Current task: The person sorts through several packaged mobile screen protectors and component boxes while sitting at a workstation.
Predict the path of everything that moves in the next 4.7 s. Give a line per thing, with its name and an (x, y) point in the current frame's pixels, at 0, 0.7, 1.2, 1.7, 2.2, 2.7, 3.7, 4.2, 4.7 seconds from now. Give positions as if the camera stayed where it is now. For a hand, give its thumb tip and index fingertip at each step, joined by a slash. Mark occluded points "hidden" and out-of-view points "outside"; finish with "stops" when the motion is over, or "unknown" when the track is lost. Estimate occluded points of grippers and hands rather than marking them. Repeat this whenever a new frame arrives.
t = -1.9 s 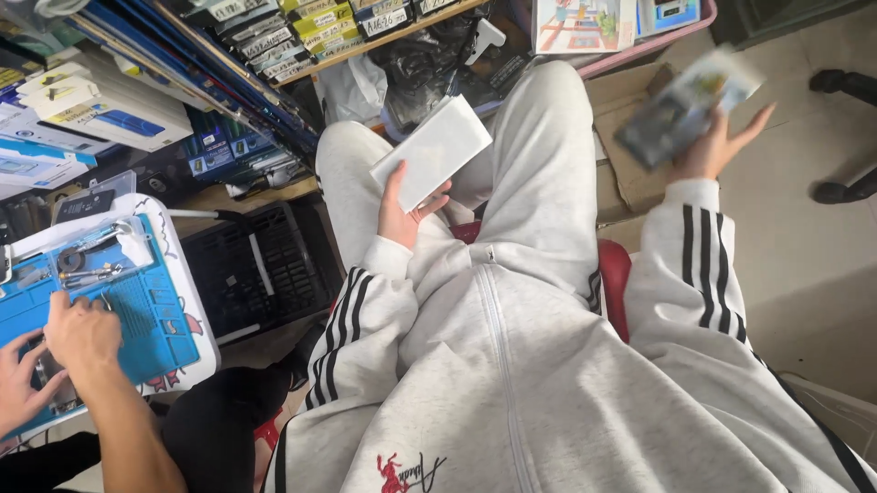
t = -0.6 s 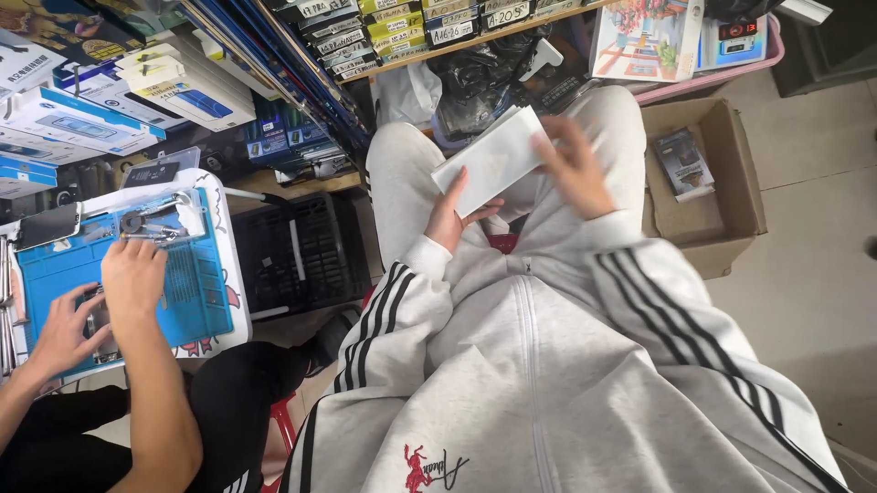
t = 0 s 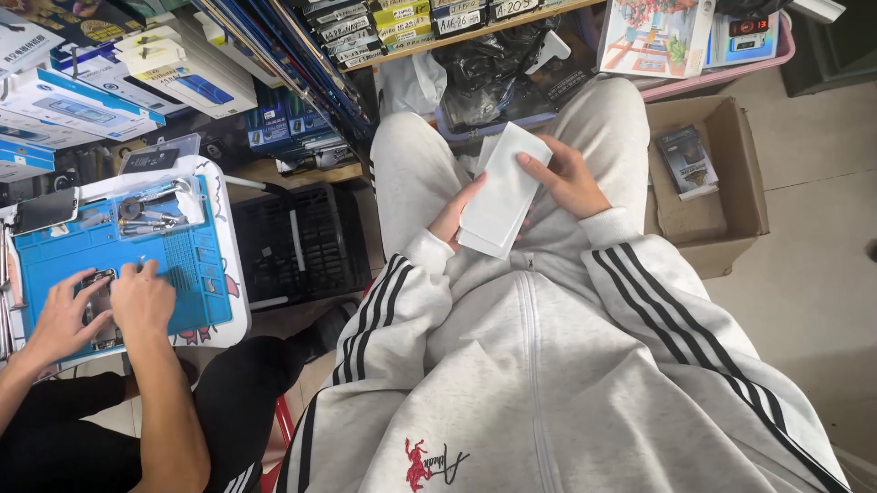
stack of white sleeved screen protectors: (482, 199) (481, 175) (490, 198) (497, 211) stops
white protector sleeve: (504, 188) (531, 161) (526, 162) (521, 182) (521, 183) (524, 184) (495, 154) (489, 178) (483, 167)
black screen protector with gold logo: hidden hidden hidden hidden hidden (582, 110) (563, 123) (514, 133) (501, 122)
left hand: (490, 173)/(513, 183) (475, 161)/(465, 150) (513, 186)/(508, 172) (525, 199)/(518, 196) (527, 199)/(518, 200) (513, 198)/(516, 195) (486, 169)/(491, 172) (492, 164)/(495, 173) (478, 161)/(489, 167)
right hand: (518, 155)/(516, 141) (560, 130)/(568, 112) (547, 129)/(566, 115) (560, 122)/(553, 136) (557, 124)/(553, 141) (596, 104)/(598, 125) (602, 105)/(609, 89) (535, 129)/(545, 86) (502, 170)/(484, 144)

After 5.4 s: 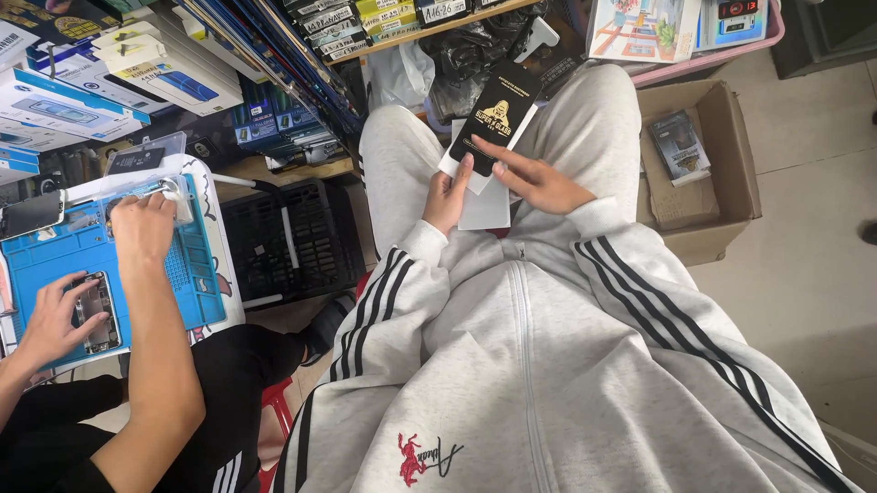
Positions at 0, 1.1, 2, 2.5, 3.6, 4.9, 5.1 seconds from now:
white protector sleeve: (478, 160) (494, 171) (488, 166) (482, 159) (487, 164) (496, 169) (495, 172)
black screen protector with gold logo: (496, 118) (514, 130) (507, 119) (497, 112) (504, 119) (515, 125) (515, 127)
left hand: (471, 160)/(480, 173) (483, 169)/(490, 173) (474, 168)/(481, 173) (473, 161)/(481, 161) (479, 165)/(486, 177) (486, 174)/(487, 189) (489, 173)/(482, 191)
right hand: (499, 146)/(482, 114) (523, 130)/(505, 101) (503, 151)/(477, 147) (493, 156)/(477, 126) (496, 162)/(472, 146) (510, 142)/(489, 131) (531, 120)/(529, 82)

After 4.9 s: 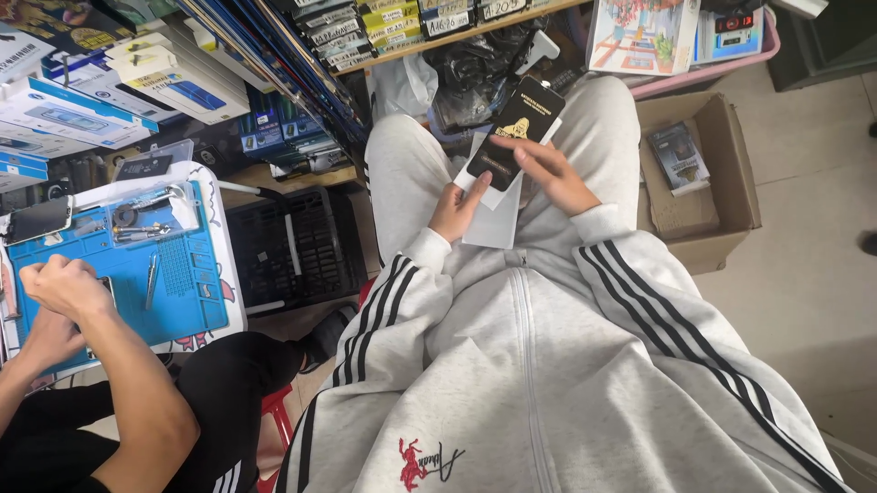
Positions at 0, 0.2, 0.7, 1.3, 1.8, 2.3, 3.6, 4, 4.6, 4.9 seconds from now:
white protector sleeve: (497, 175) (496, 178) (490, 176) (492, 173) (492, 171) (482, 176) (495, 197) (495, 205) stops
black screen protector with gold logo: (515, 131) (516, 134) (505, 131) (510, 128) (509, 126) (519, 134) (520, 144) (543, 116) (544, 110) (526, 124)
left hand: (487, 180)/(488, 195) (490, 179)/(483, 196) (485, 166)/(493, 174) (490, 170)/(495, 183) (482, 170)/(486, 180) (510, 186)/(504, 183) (488, 174)/(495, 168) (496, 178)/(499, 175) stops
right hand: (511, 148)/(490, 137) (532, 126)/(529, 90) (506, 161)/(485, 147) (513, 153)/(503, 116) (539, 126)/(572, 74) (526, 134)/(528, 131) (528, 134)/(524, 134) (556, 116)/(557, 115) (552, 116)/(563, 110) (534, 130)/(540, 121)

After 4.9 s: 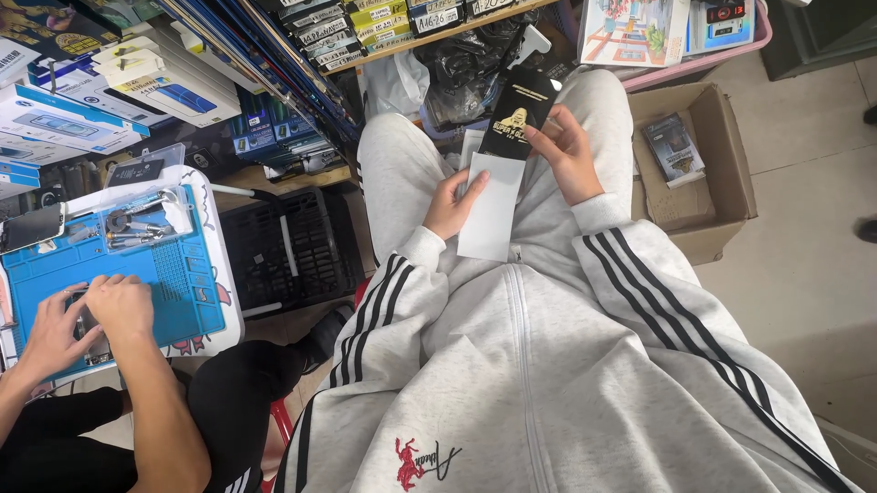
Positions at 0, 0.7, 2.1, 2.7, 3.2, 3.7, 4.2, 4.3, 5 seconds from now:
stack of white sleeved screen protectors: (471, 145) (471, 145) (517, 137) (524, 139) (524, 138) (504, 133) (463, 164) (464, 168) (467, 182)
white protector sleeve: (491, 207) (488, 211) (704, 143) (658, 174) (621, 147) (621, 147) hidden hidden hidden
black screen protector with gold logo: (517, 122) (506, 142) hidden hidden hidden hidden hidden hidden hidden
left hand: (490, 174)/(495, 171) (490, 179)/(497, 171) (481, 161)/(490, 173) (493, 171)/(496, 174) (491, 171)/(495, 175) (487, 167)/(484, 156) (485, 170)/(464, 135) (485, 170)/(464, 134) (500, 183)/(486, 159)
right hand: (525, 128)/(531, 118) (519, 135)/(526, 97) (725, 143)/(713, 144) (668, 173)/(671, 178) (634, 147)/(633, 153) (662, 35)/(652, 43) (502, 138)/(505, 124) (505, 134)/(510, 122) (519, 124)/(522, 122)

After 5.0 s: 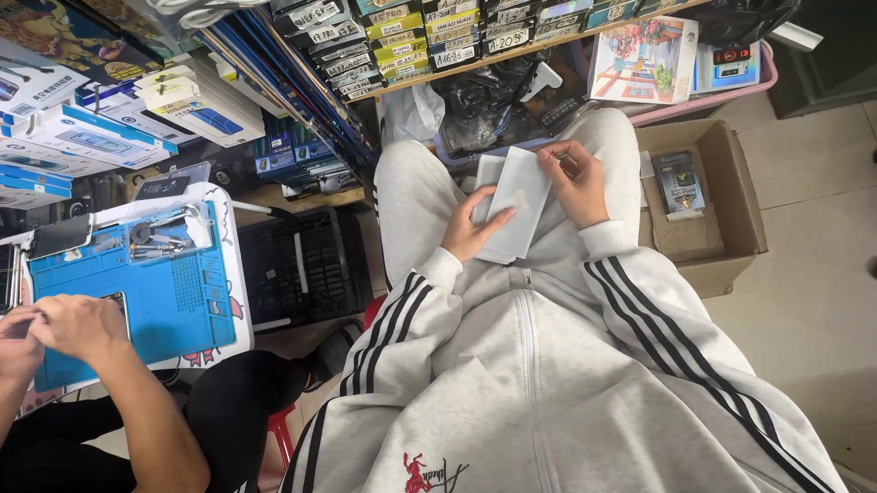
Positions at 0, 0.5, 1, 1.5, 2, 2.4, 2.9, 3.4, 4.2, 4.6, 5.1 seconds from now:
stack of white sleeved screen protectors: (489, 210) (491, 209) (496, 212) (497, 214) (497, 213) (493, 221) (496, 240) (492, 234) (494, 244) stops
white protector sleeve: (517, 203) (516, 201) (519, 202) (523, 205) (522, 202) (516, 202) (512, 221) (502, 216) (508, 227) (503, 220) (509, 226)
black screen protector with gold logo: hidden hidden hidden hidden (552, 142) (592, 127) (539, 162) (510, 152) (527, 161) (518, 153) (527, 162)
left hand: (518, 211)/(504, 187) (516, 208)/(507, 190) (517, 213)/(510, 209) (519, 214)/(512, 211) (519, 207)/(513, 202) (511, 200)/(507, 197) (502, 194)/(506, 191) (492, 191)/(493, 185) (500, 202)/(505, 191) (493, 197)/(497, 187) (500, 201)/(508, 197)
right hand: (538, 155)/(541, 153) (531, 156)/(539, 150) (549, 147)/(551, 158) (551, 148)/(548, 153) (553, 138)/(548, 141) (629, 119)/(629, 110) (563, 134)/(559, 138) (516, 173)/(508, 138) (538, 154)/(541, 112) (516, 180)/(492, 172) (530, 163)/(526, 125)

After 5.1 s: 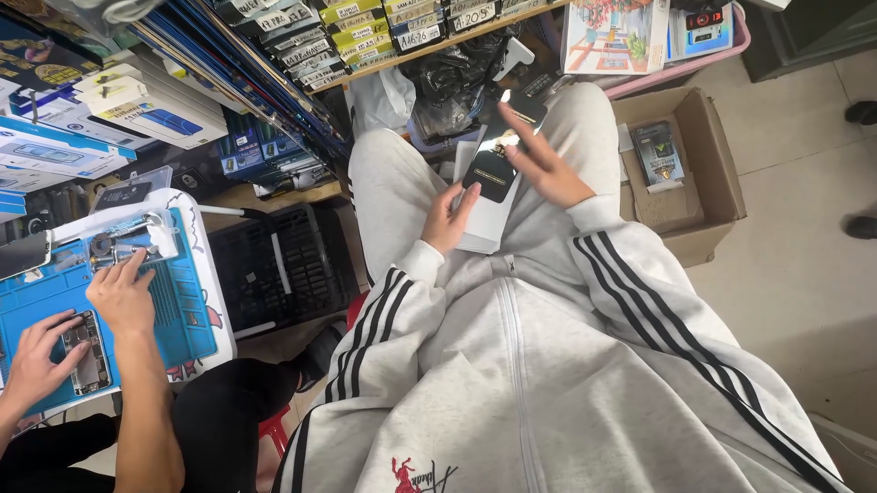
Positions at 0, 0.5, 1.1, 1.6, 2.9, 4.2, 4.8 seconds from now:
left hand: (478, 188)/(487, 183) (477, 187)/(484, 176) (469, 181)/(475, 169) (477, 187)/(486, 179) (470, 181)/(474, 168) (474, 185)/(480, 174) (480, 186)/(486, 185)
right hand: (505, 147)/(498, 107) (505, 141)/(487, 134) (481, 179)/(459, 164) (518, 134)/(512, 95) (507, 147)/(486, 135) (488, 169)/(471, 147) (518, 131)/(540, 79)

